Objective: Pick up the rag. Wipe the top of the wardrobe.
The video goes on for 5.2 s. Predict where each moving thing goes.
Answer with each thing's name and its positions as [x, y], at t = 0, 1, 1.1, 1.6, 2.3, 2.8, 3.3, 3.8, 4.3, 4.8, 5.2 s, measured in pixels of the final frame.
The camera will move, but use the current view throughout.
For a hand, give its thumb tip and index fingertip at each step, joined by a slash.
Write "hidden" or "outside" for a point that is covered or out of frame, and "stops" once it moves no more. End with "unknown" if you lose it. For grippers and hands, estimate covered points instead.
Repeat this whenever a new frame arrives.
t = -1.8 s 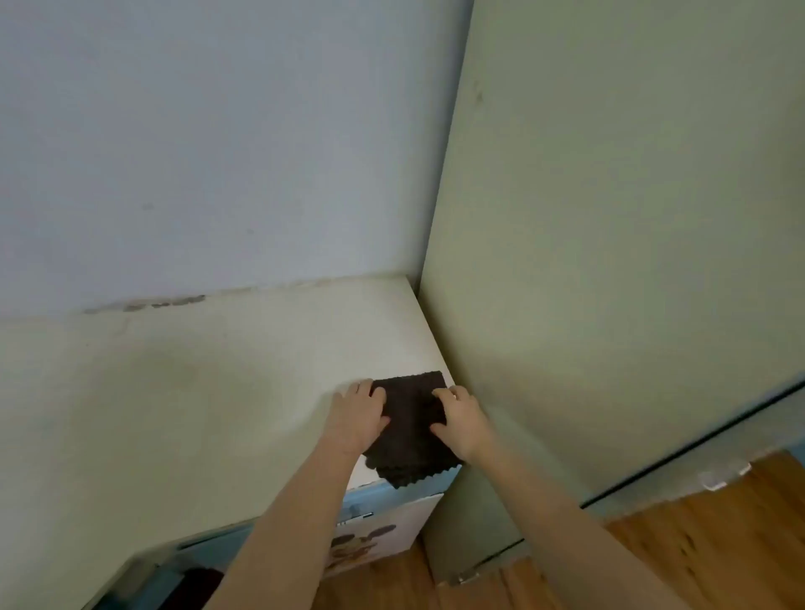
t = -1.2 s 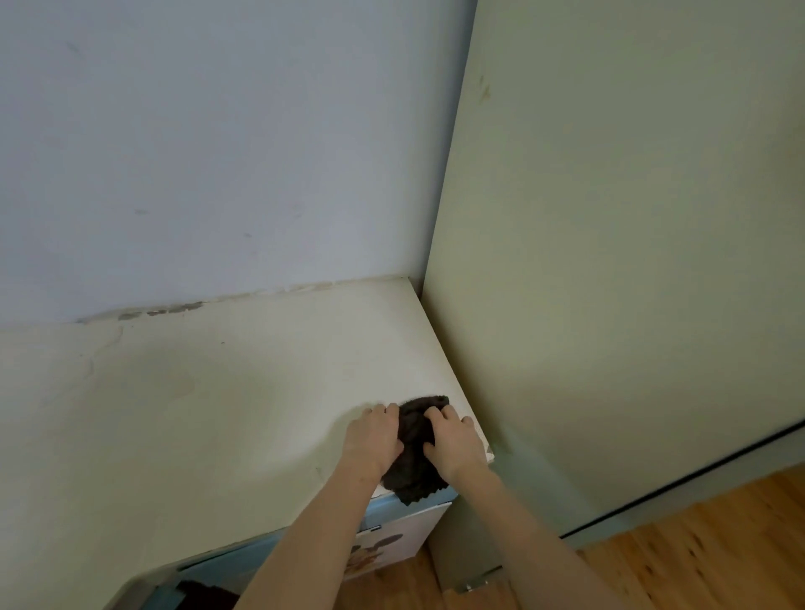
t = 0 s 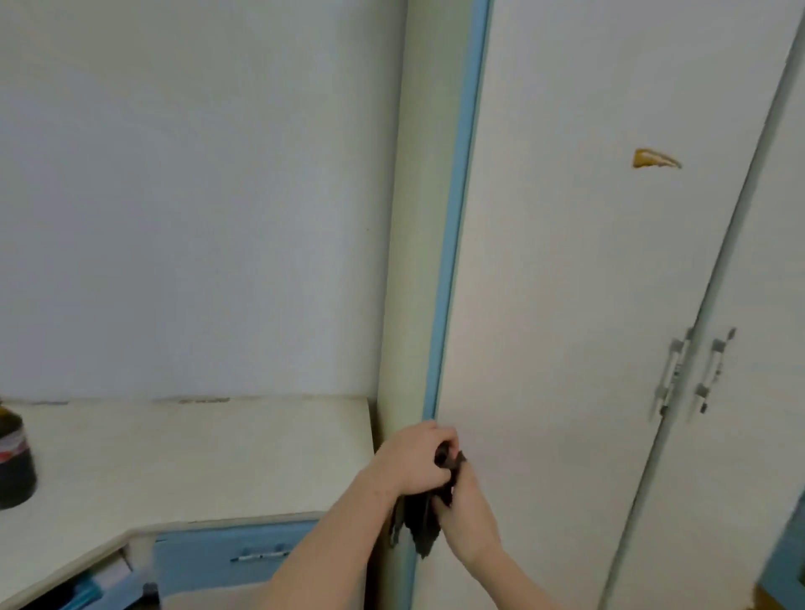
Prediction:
dark brown rag: [425, 503] [685, 93] [718, 46] outside outside outside outside outside outside outside [746, 14]
left hand: [446, 469]/[454, 456] [725, 8]/outside outside outside outside outside outside outside outside outside outside
right hand: [435, 495]/[445, 464] [640, 105]/[695, 47] [650, 62]/outside outside outside outside outside outside outside outside [727, 6]/outside

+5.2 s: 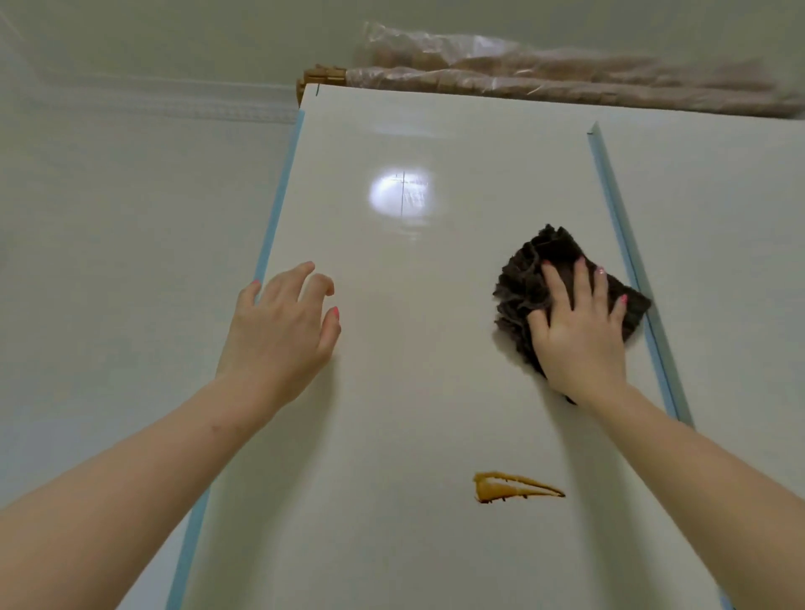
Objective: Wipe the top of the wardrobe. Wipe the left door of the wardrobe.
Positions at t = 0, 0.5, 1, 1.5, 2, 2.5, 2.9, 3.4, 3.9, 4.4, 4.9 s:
dark brown rag: [563, 309] [627, 444] [591, 447] [298, 428] [286, 520] [625, 461] outside [509, 534] [265, 588] outside outside
left hand: [332, 310]/[323, 301] [376, 394]/[360, 356] [346, 388]/[335, 328] [263, 423]/[258, 357] [280, 463]/[279, 391] [309, 507]/[303, 426] [317, 578]/[303, 482] outside/[244, 539] outside/[202, 563] outside outside
right hand: [536, 306]/[549, 264] [606, 468]/[598, 399] [519, 438]/[549, 385] [235, 456]/[262, 389] [240, 536]/[249, 461] [593, 452]/[592, 400] outside/[651, 552] [443, 506]/[491, 457] [202, 605]/[222, 523] outside/[417, 538] outside

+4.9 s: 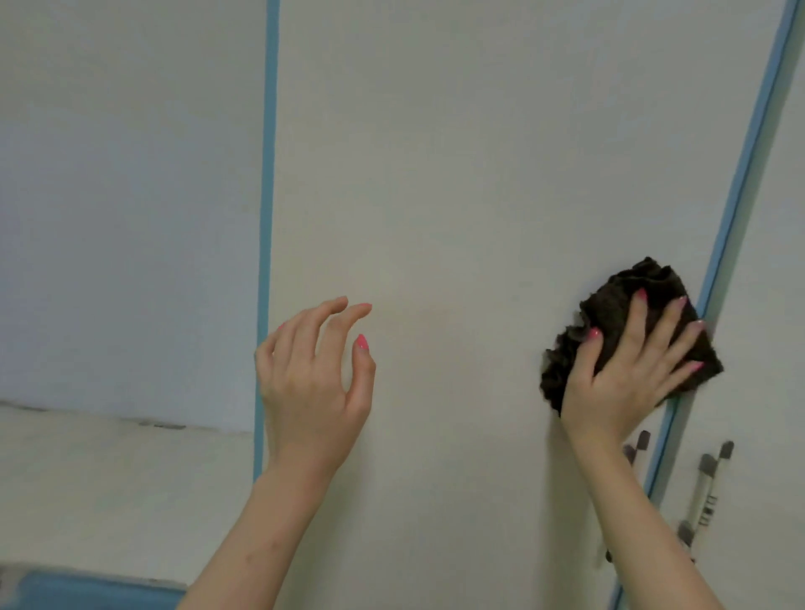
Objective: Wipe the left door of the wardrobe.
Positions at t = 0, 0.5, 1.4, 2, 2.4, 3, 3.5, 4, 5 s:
dark brown rag: [631, 342] [410, 268] [528, 349] [579, 420] [560, 465] [340, 407] [454, 465] [567, 473] [358, 536]
left hand: [353, 334]/[361, 304] [321, 334]/[326, 304] [355, 368]/[360, 342] [403, 399]/[405, 372] [372, 425]/[375, 398] [312, 411]/[311, 384] [339, 441]/[339, 414] [375, 459]/[377, 435] [313, 541]/[315, 514]
right hand: [596, 327]/[643, 295] [347, 266]/[365, 217] [494, 350]/[505, 304] [551, 415]/[574, 377] [517, 462]/[528, 416] [293, 404]/[298, 356] [427, 458]/[415, 420] [537, 465]/[542, 428] [305, 532]/[310, 495]

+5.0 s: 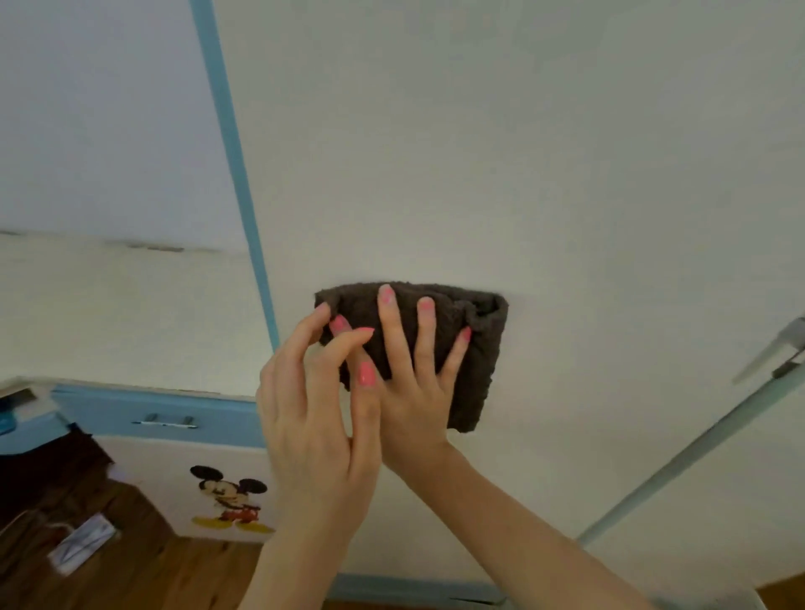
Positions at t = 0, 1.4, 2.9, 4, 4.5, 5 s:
dark brown rag: [415, 352] [588, 495] [469, 461] [543, 535] [480, 543] [413, 512]
left hand: [360, 361]/[356, 326] [396, 499]/[386, 465] [363, 513]/[358, 496] [400, 536]/[402, 534] [380, 541]/[384, 541] [346, 538]/[353, 546]
right hand: [342, 348]/[344, 303] [555, 477]/[582, 462] [445, 470]/[413, 471] [544, 540]/[506, 546] [482, 553]/[447, 558] [395, 527]/[370, 516]

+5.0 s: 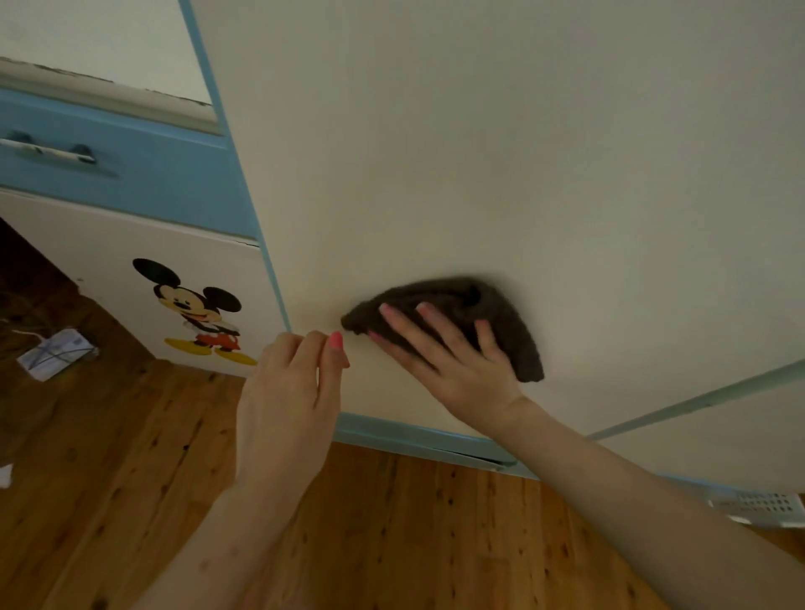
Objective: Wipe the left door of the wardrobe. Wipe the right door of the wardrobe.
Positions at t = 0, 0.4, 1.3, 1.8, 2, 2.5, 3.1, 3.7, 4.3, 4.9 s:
dark brown rag: [448, 327] [390, 378] [437, 379] [502, 415] [572, 390] [540, 438] outside hidden hidden hidden
left hand: [333, 336]/[346, 359] [297, 349]/[310, 365] [327, 408]/[330, 414] [404, 423]/[401, 433] [435, 420]/[435, 425] [435, 431]/[438, 436] outside unknown
right hand: [415, 347]/[377, 322] [385, 397]/[339, 384] [435, 399]/[392, 388] [503, 415]/[458, 416] [563, 401]/[517, 395] [561, 445]/[516, 444] outside unknown

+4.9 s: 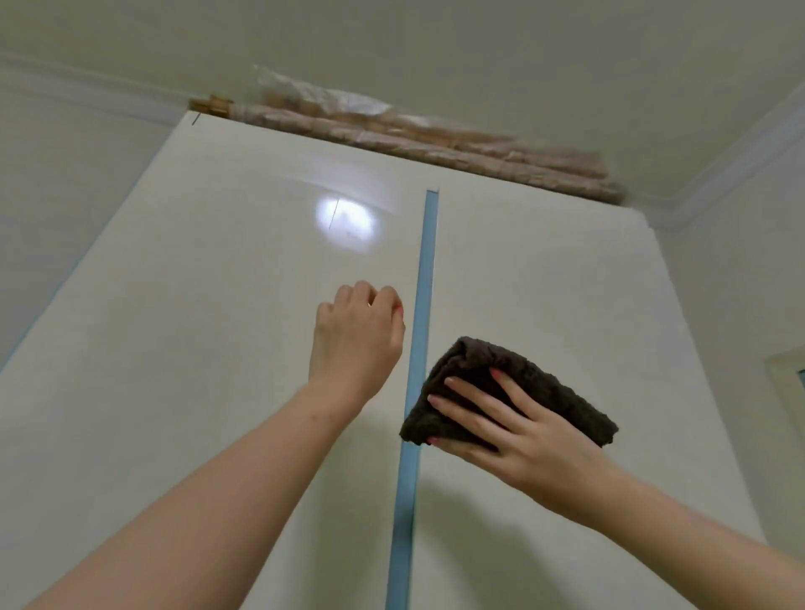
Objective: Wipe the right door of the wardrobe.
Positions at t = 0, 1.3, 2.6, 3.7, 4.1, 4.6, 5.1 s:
dark brown rag: [501, 400] [471, 251] [665, 343] [480, 358] [669, 386] [723, 470] [606, 442]
left hand: [394, 305]/[390, 302] [431, 252]/[424, 249] [463, 302]/[452, 292] [462, 365]/[453, 342] [505, 377]/[494, 363] [512, 408]/[496, 394] [479, 412]/[463, 396]
right hand: [486, 436]/[433, 415] [447, 240]/[440, 221] [635, 323]/[642, 303] [450, 365]/[444, 324] [638, 383]/[643, 348] [695, 477]/[686, 432] [561, 439]/[597, 391]

